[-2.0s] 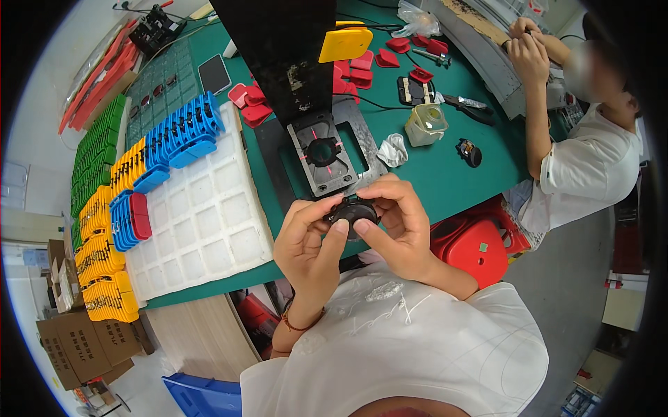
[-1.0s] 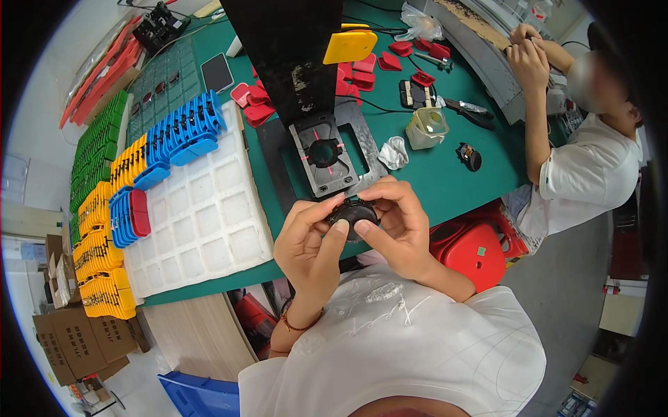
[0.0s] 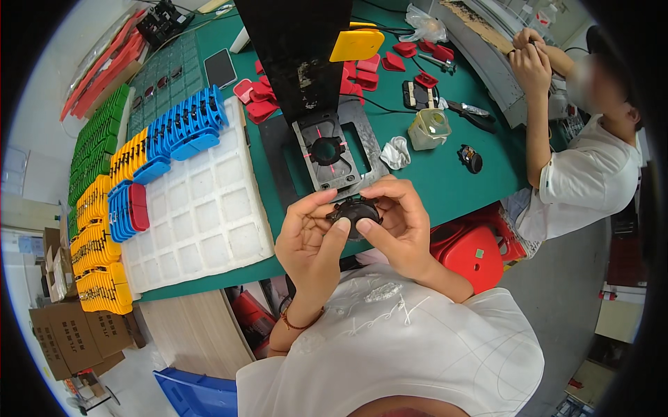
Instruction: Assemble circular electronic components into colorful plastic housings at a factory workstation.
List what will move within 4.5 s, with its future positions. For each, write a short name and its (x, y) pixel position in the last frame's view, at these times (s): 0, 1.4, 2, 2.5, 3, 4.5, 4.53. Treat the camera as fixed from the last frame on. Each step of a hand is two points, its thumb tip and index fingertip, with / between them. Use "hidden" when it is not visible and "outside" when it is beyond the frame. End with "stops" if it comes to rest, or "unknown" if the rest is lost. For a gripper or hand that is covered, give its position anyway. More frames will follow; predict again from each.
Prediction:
round black watch case: (355, 216) (328, 203) (297, 180) (314, 154) (314, 152) (297, 200) (297, 200)
red plastic clip: hidden hidden hidden (361, 138) (344, 145) (295, 234) (295, 234)
left hand: (342, 223)/(327, 191) (326, 213)/(320, 184) (296, 185)/(295, 166) (314, 166)/(302, 145) (316, 162)/(303, 141) (300, 210)/(269, 170) (300, 212)/(269, 171)
right hand: (361, 226)/(366, 192) (353, 203)/(359, 163) (348, 76)/(355, 70) (379, 149)/(382, 131) (360, 149)/(359, 137) (378, 70)/(389, 61) (382, 68)/(394, 59)

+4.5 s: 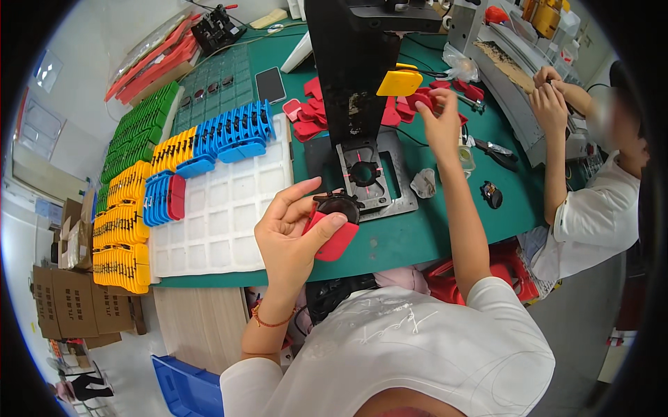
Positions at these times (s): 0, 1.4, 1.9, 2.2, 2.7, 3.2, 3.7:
round black watch case: (338, 208) (358, 229) (357, 230) (350, 230) hidden hidden hidden
red plastic clip: (332, 238) (337, 248) (339, 246) (334, 243) (180, 210) (179, 195) hidden
red plastic clip: (420, 102) (378, 212) (375, 217) (368, 218) (177, 186) (181, 179) hidden
left hand: (340, 218)/(317, 180) (360, 238)/(346, 198) (361, 232)/(348, 197) (354, 233)/(343, 199) (185, 192)/(171, 191) (186, 184)/(173, 180) (232, 169)/(213, 150)
right hand: (419, 104)/(431, 96) (398, 204)/(396, 192) (389, 213)/(390, 199) (383, 225)/(381, 196) (438, 221)/(432, 198) (442, 226)/(440, 208) (438, 225)/(442, 202)

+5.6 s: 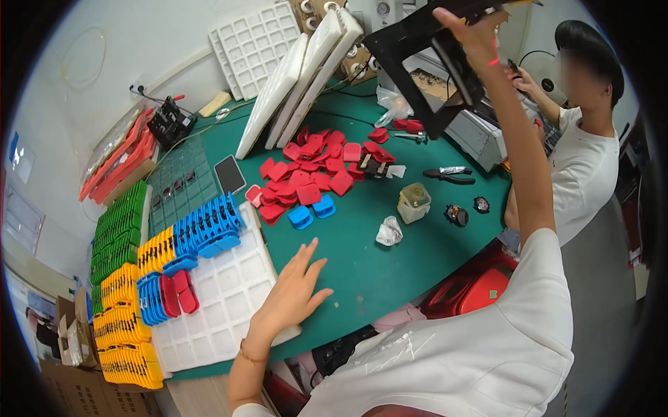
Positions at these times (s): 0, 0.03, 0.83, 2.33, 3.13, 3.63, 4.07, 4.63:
black laser alignment stand: (444, 47) (436, 48) (430, 69) (410, 54) (421, 59) (359, 59) (357, 72) (366, 80)
left hand: (329, 293)/(323, 261) (334, 283)/(327, 252) (391, 158)/(383, 144) (350, 135)/(337, 115) (340, 135)/(334, 119) (327, 142)/(331, 136) (316, 166)/(319, 156) (283, 255)/(285, 237)
right hand: (439, 9)/outside (434, 13)/(483, 0) (371, 70)/(396, 62) (356, 67)/(398, 63) (372, 62)/(414, 67) (338, 79)/(378, 59) (360, 91)/(380, 63) (358, 120)/(379, 113)

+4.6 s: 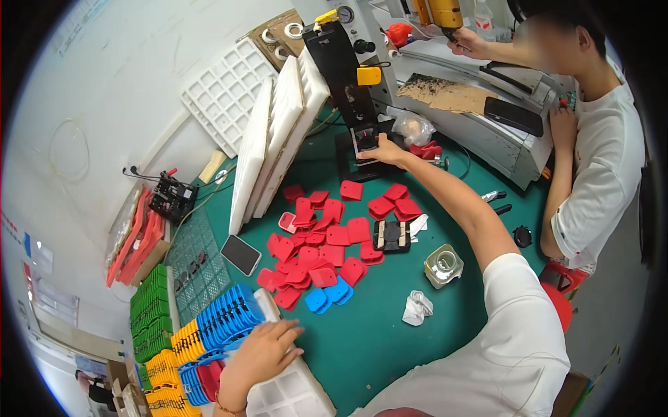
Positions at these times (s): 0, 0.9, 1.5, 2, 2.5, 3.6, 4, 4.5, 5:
black laser alignment stand: (354, 106) (338, 109) stops
black jig with beige blocks: (391, 236) (391, 236) (386, 231) (336, 408) outside hidden hidden hidden hidden
left hand: (300, 352)/(300, 332) (288, 410)/(279, 389) outside/(314, 407) outside/(332, 393) outside outside outside outside outside
right hand: (358, 158)/(380, 139) (365, 163)/(363, 148) (401, 251)/(403, 249) (401, 415)/outside outside (447, 320)/(437, 308) (459, 320)/(452, 307) (441, 346)/(431, 342) (433, 323)/(424, 307)

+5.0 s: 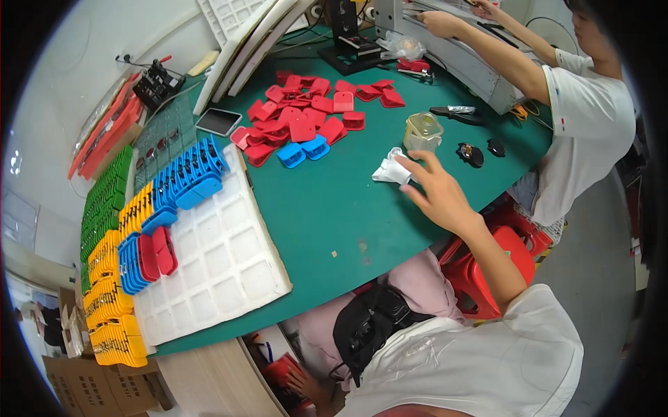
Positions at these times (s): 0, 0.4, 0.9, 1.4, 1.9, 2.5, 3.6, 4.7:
crumpled white tissue: (392, 169) (378, 141) (422, 86) stops
round black watch case with loose display: (470, 154) (470, 154) (470, 154) (470, 154) (470, 154) (470, 154) (470, 154) (449, 204)
pile of red and blue plastic clips: (300, 117) (300, 117) (300, 117) (306, 119) (304, 139) (312, 152) (324, 161) (324, 161)
left hand: (319, 367)/(308, 356) (302, 371)/(295, 360) (298, 375)/(291, 354) (272, 124)/(250, 119) (289, 121)/(268, 113) (298, 103)/(288, 99) unknown
right hand: (411, 189)/(404, 164) (396, 150)/(392, 144) (425, 92)/(420, 78) (383, 124)/(348, 90) (333, 108)/(324, 96) (293, 109)/(286, 92) unknown

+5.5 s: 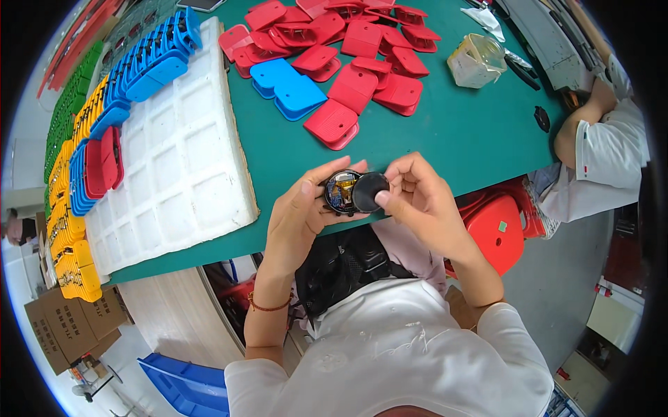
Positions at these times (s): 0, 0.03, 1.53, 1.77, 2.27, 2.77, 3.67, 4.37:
round black watch case with loose display: (345, 193) (346, 193) (352, 190) (354, 191) (356, 191) (357, 192) (356, 197) (356, 206)
left hand: (308, 174)/(346, 158) (309, 176)/(346, 158) (319, 187)/(342, 158) (325, 192)/(343, 160) (332, 193)/(346, 155) (332, 194)/(346, 157) (351, 208)/(357, 170) (329, 213)/(346, 185)
right hand: (380, 198)/(387, 179) (382, 195)/(389, 180) (390, 201)/(398, 190) (389, 187)/(394, 178) (380, 188)/(386, 182) (380, 189)/(385, 183) (362, 208)/(387, 168) (343, 208)/(355, 196)

